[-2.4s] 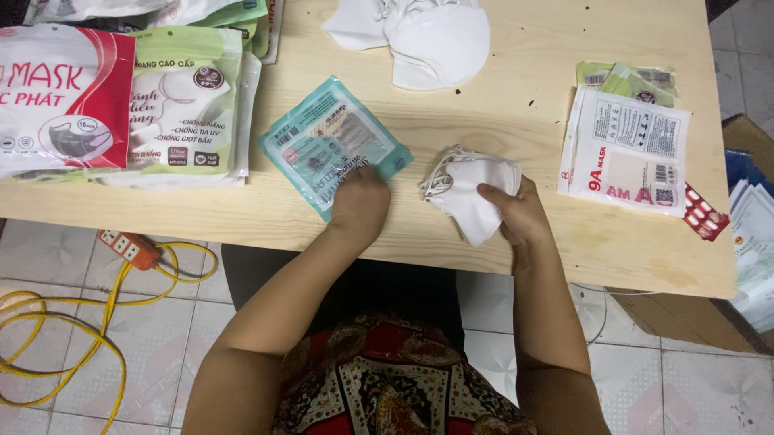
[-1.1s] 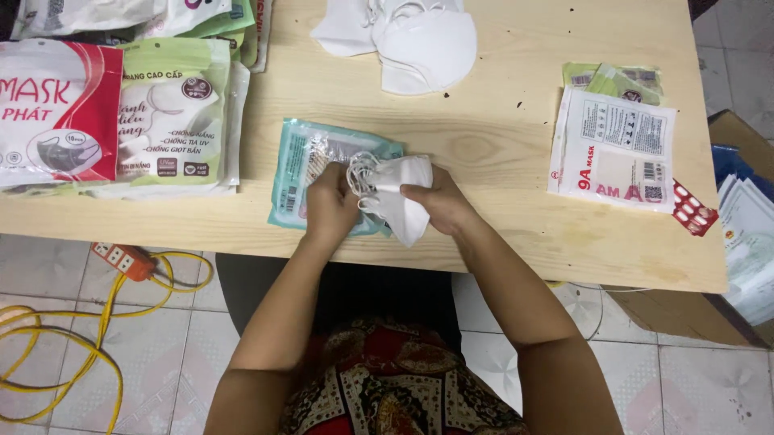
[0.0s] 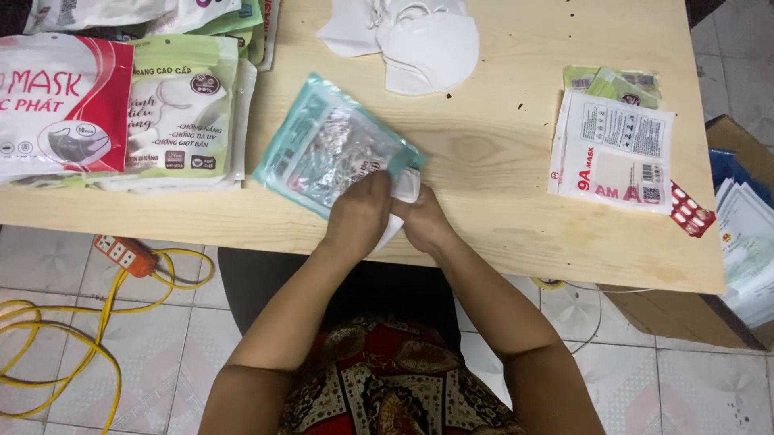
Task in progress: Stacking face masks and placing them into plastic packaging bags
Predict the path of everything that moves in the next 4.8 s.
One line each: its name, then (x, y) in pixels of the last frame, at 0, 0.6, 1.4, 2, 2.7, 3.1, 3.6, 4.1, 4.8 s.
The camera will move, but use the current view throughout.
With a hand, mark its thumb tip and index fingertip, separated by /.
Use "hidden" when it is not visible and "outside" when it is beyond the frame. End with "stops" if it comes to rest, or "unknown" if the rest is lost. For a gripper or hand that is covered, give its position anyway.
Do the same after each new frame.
teal plastic mask bag: (339, 147) (365, 123) (373, 131) (362, 237) (380, 207) (347, 202) (334, 210) (379, 190) (339, 157)
bundle of white masks: (377, 187) (375, 154) (366, 142) (354, 251) (372, 226) (336, 222) (319, 230) (367, 208) (338, 179)
left hand: (384, 190)/(382, 185) (369, 196)/(372, 180) (396, 233)/(392, 223) (361, 218)/(344, 179) (328, 188)/(328, 184) (277, 181)/(277, 180) (263, 188)/(248, 176) (337, 229)/(332, 218) (318, 202)/(312, 204)
right hand: (378, 198)/(382, 184) (396, 174)/(395, 162) (376, 167)/(373, 147) (358, 206)/(347, 203) (393, 189)/(403, 167) (356, 218)/(359, 199) (346, 183)/(350, 179) (388, 156)/(390, 157) (423, 196)/(425, 192)

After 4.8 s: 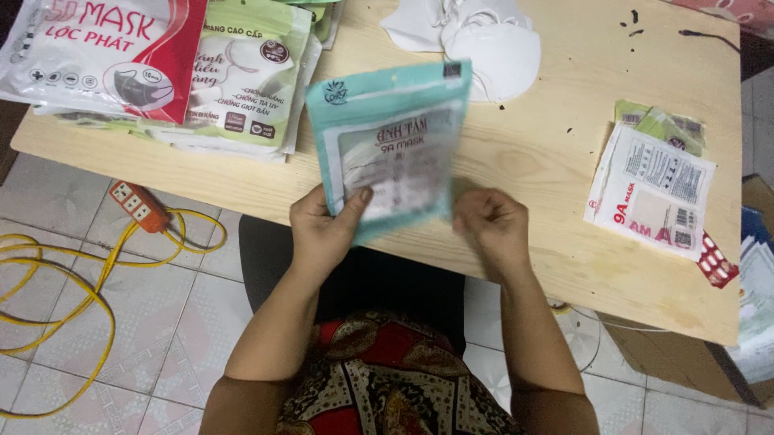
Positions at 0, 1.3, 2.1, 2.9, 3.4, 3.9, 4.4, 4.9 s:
teal plastic mask bag: (389, 150) (343, 126) (229, 62) (240, 58) stops
stack of white masks: hidden hidden hidden (489, 62) (496, 54) (451, 140) (449, 150) (441, 169)
left hand: (369, 191)/(362, 192) (154, 119)/(139, 88) (102, 56)/(97, 35) (384, 172)/(385, 158) (419, 98)/(424, 95) (382, 90)/(390, 89) (434, 120)/(442, 106) (444, 137)/(445, 131)
right hand: (462, 203)/(464, 199) (385, 160)/(387, 144) (264, 67)/(279, 73) (449, 103)/(447, 93) (498, 76)/(549, 52) (480, 127)/(486, 113) (478, 142)/(483, 129) (469, 142)/(466, 136)

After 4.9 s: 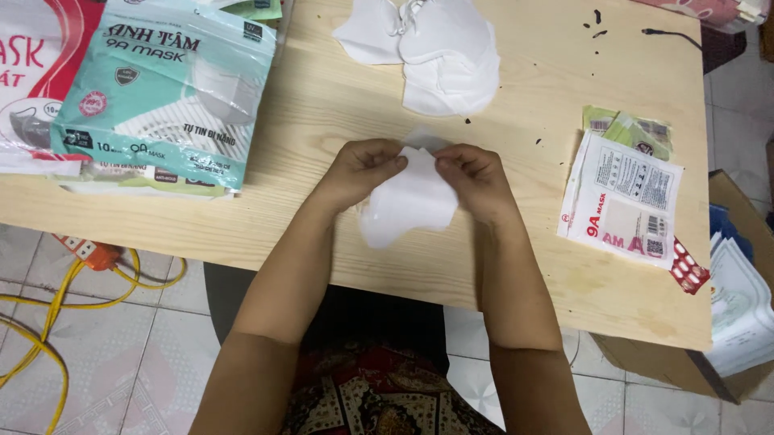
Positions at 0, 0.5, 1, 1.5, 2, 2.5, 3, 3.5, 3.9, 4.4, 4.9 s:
stack of white masks: (409, 197) (398, 198) (390, 169) (402, 188) (404, 188) (353, 155) (377, 156) (402, 188) (399, 188) (393, 186) (390, 184)
single white folded mask: hidden hidden hidden hidden hidden (410, 177) (464, 144) hidden hidden hidden hidden
small bunch of white masks: hidden hidden hidden hidden hidden hidden hidden hidden (442, 38) (446, 31) (478, 99)
left hand: (410, 161)/(411, 153) (399, 154)/(400, 149) (359, 124)/(363, 122) (385, 142)/(396, 137) (397, 152)/(404, 144) (333, 112)/(336, 109) (349, 117)/(356, 111) (385, 137)/(400, 136) (395, 146)/(403, 139) (392, 146)/(402, 145) (381, 141)/(383, 134)
right hand: (438, 162)/(433, 157) (433, 170)/(429, 163) (468, 155)/(463, 142) (424, 165)/(422, 153) (420, 160)/(419, 152) (429, 160)/(455, 123) (496, 131)/(510, 123) (412, 161)/(420, 151) (421, 144)/(422, 140) (429, 55)/(429, 48) (519, 100)/(518, 99)

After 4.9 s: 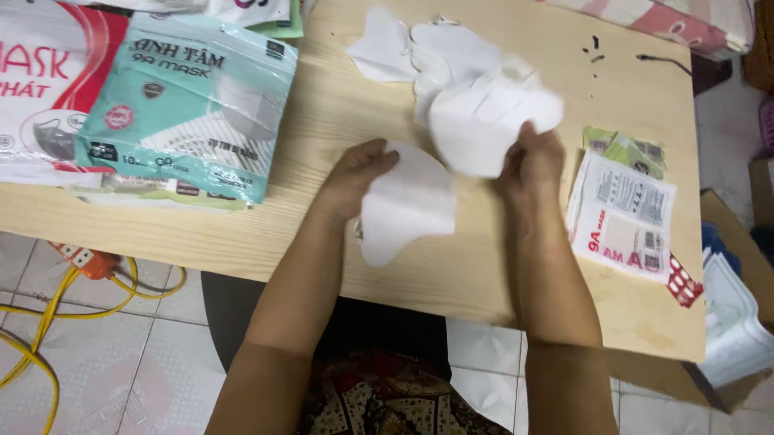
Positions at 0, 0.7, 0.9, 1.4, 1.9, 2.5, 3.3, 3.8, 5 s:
stack of white masks: (405, 202) (392, 182) (393, 194) (395, 197) (392, 193) (388, 187) (392, 201) (402, 203) (397, 198)
small bunch of white masks: (490, 121) (502, 182) (502, 182) (487, 192) (464, 212) (463, 209) (500, 175) stops
single white folded mask: hidden hidden hidden hidden hidden hidden (428, 203) (413, 210) hidden
left hand: (396, 159)/(398, 153) (370, 142)/(375, 136) (385, 153)/(390, 146) (394, 157)/(399, 152) (383, 152)/(387, 144) (372, 146)/(375, 140) (397, 154)/(405, 147) (401, 155)/(409, 148) (389, 155)/(396, 149)
right hand: (527, 122)/(526, 121) (458, 244)/(449, 237) (476, 186)/(473, 174) (469, 174)/(487, 145) (491, 168)/(483, 138) (455, 195)/(462, 162) (428, 184)/(440, 169) (412, 179)/(425, 170) (487, 173)/(498, 148)

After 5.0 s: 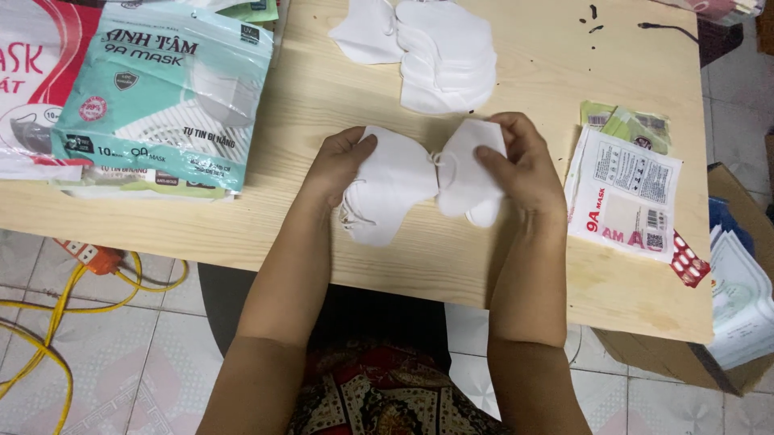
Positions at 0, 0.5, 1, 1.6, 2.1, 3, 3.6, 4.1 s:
stack of white masks: (387, 182) (394, 192) (393, 197) (389, 185) (386, 186) (384, 187) (395, 196) (393, 193)
small bunch of white masks: (484, 203) (484, 203) (484, 203) (473, 174) (469, 173) (471, 173) (418, 188) hidden
single white folded mask: (469, 168) (404, 184) hidden hidden hidden hidden hidden hidden
left hand: (377, 139)/(384, 133) (387, 142)/(396, 135) (396, 154)/(403, 142) (384, 142)/(389, 134) (382, 142)/(386, 136) (382, 142)/(386, 136) (386, 143)/(392, 137) (386, 142)/(396, 143)
right hand: (478, 153)/(488, 126) (408, 166)/(414, 158) (398, 170)/(414, 160) (465, 151)/(487, 117) (474, 151)/(473, 148) (490, 142)/(496, 133) (426, 156)/(437, 146) (424, 149)/(432, 144)

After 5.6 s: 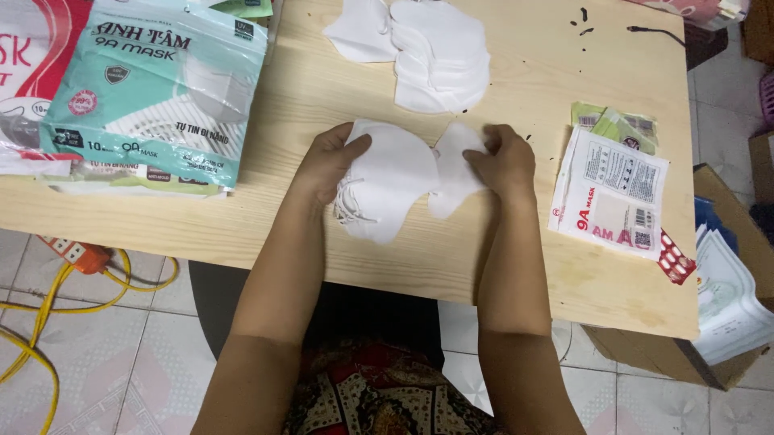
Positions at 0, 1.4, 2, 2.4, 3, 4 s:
single white folded mask: (360, 31) (360, 31) (398, 34) (469, 143) (409, 176) hidden
left hand: (373, 139)/(375, 129) (389, 150)/(390, 136) (382, 148)/(389, 134) (378, 143)/(384, 130) (378, 134)/(386, 127) (382, 149)/(390, 134)
right hand: (469, 155)/(486, 131) (382, 87)/(379, 76) (427, 13)/outside (514, 156)/(505, 135) (396, 154)/(399, 144) (444, 60)/(446, 64)

